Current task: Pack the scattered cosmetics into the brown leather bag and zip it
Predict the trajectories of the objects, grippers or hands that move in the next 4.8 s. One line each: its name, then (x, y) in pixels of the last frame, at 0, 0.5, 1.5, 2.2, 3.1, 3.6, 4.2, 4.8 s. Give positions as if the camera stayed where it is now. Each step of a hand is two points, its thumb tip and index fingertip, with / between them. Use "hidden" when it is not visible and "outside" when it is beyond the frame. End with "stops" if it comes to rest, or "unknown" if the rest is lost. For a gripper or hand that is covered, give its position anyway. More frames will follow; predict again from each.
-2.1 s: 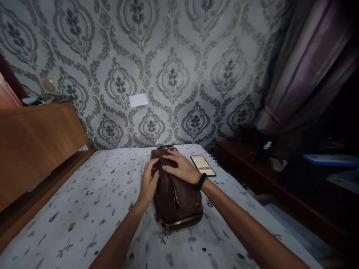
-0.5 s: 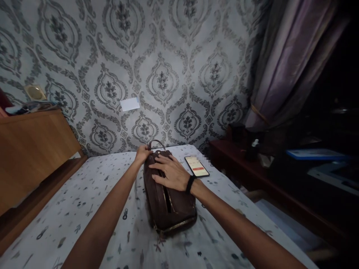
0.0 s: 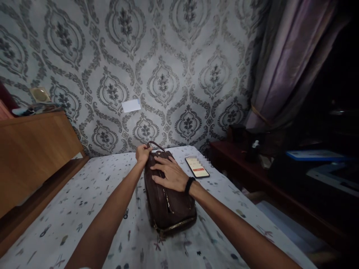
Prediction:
left hand: (152, 148)/(148, 151) (153, 148)/(148, 153) (154, 151)/(150, 156) (154, 155)/(153, 156) (155, 157)/(151, 160) (153, 152)/(149, 144) (164, 150)/(163, 152) (167, 153)/(164, 153)
right hand: (152, 178)/(150, 169) (151, 177)/(151, 163) (152, 180)/(152, 167) (155, 181)/(154, 170) (155, 182)/(154, 170) (156, 187)/(158, 173) (166, 180)/(167, 167) (168, 180)/(167, 167)

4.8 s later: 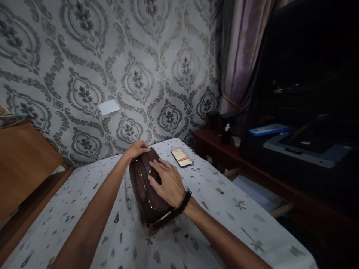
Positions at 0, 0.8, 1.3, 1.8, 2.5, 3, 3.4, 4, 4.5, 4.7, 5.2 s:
left hand: (150, 149)/(148, 150) (146, 148)/(149, 148) (151, 156)/(153, 157) (148, 152)/(146, 153) (150, 154)/(152, 155) (152, 152)/(149, 151) (135, 144)/(137, 149) (138, 159)/(135, 163) (138, 162)/(137, 167) (140, 163)/(138, 169) (138, 161)/(136, 163)
right hand: (149, 176)/(149, 164) (149, 176)/(149, 165) (149, 177)/(148, 164) (153, 179)/(152, 168) (154, 181)/(152, 170) (154, 181)/(152, 170) (155, 181)/(152, 170) (144, 190)/(147, 173) (141, 194)/(147, 173) stops

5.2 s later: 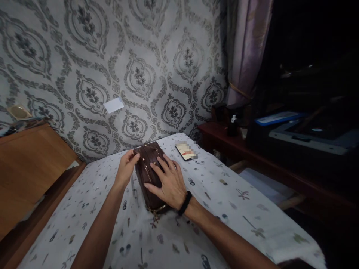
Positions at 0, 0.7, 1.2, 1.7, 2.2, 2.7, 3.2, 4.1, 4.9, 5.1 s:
left hand: (141, 154)/(140, 156) (157, 168)/(159, 161) (157, 173)/(166, 164) (157, 173)/(166, 165) (158, 170)/(163, 162) (154, 158)/(158, 154) (150, 161)/(159, 157) (158, 146)/(154, 148) (156, 151)/(158, 153) (156, 152)/(159, 154)
right hand: (145, 183)/(151, 164) (165, 150)/(158, 148) (153, 149)/(157, 148) (152, 147)/(161, 149) (156, 151)/(161, 153) (164, 160)/(161, 154) (166, 161)/(159, 158) (164, 170)/(157, 162) (165, 170)/(157, 164) (165, 170)/(158, 165)

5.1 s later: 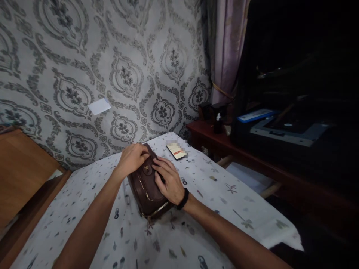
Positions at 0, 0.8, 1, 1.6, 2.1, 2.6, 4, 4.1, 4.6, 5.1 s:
left hand: (147, 154)/(149, 156) (149, 159)/(152, 161) (149, 160)/(153, 162) (152, 162)/(155, 165) (142, 157)/(134, 144) (135, 161)/(127, 154) (152, 162)/(154, 166) (152, 162)/(154, 167) (142, 160)/(145, 166) (133, 169)/(133, 161)
right hand: (157, 173)/(149, 168) (159, 168)/(155, 160) (159, 168)/(155, 160) (159, 168)/(154, 160) (158, 168)/(154, 160) (160, 167)/(154, 160) (160, 165)/(153, 160) (160, 165)/(153, 160) (160, 167)/(154, 160) (143, 187)/(134, 179)

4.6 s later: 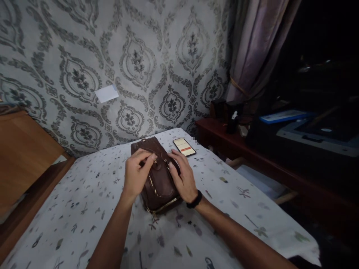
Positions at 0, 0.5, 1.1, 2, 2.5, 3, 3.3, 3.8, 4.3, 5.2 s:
left hand: (154, 154)/(156, 160) (142, 162)/(142, 154) (141, 155)/(142, 159) (143, 151)/(139, 156) (146, 152)/(138, 160) (138, 155)/(141, 153) (137, 159)/(143, 157) (142, 169)/(147, 165) (143, 166)/(146, 161) (144, 166)/(142, 170)
right hand: (171, 164)/(165, 155) (152, 183)/(143, 173) (152, 187)/(143, 179) (152, 187)/(146, 179) (153, 187)/(146, 179) (153, 187)/(146, 179) (153, 187)/(146, 179) (153, 188)/(146, 178) (156, 181)/(150, 170) (154, 186)/(148, 180)

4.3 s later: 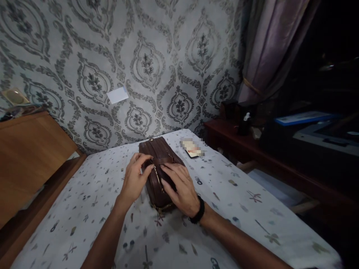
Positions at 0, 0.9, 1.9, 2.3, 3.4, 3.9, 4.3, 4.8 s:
left hand: (151, 163)/(154, 159) (152, 164)/(151, 168) (153, 164)/(152, 169) (157, 170)/(156, 173) (161, 188)/(157, 165) (160, 190)/(156, 166) (152, 170)/(158, 163) (152, 168)/(162, 162)
right hand: (164, 179)/(158, 167) (162, 183)/(156, 178) (171, 177)/(165, 175) (157, 185)/(166, 161) (163, 184)/(156, 179) (171, 190)/(162, 179) (178, 181)/(167, 169) (179, 175)/(172, 180)

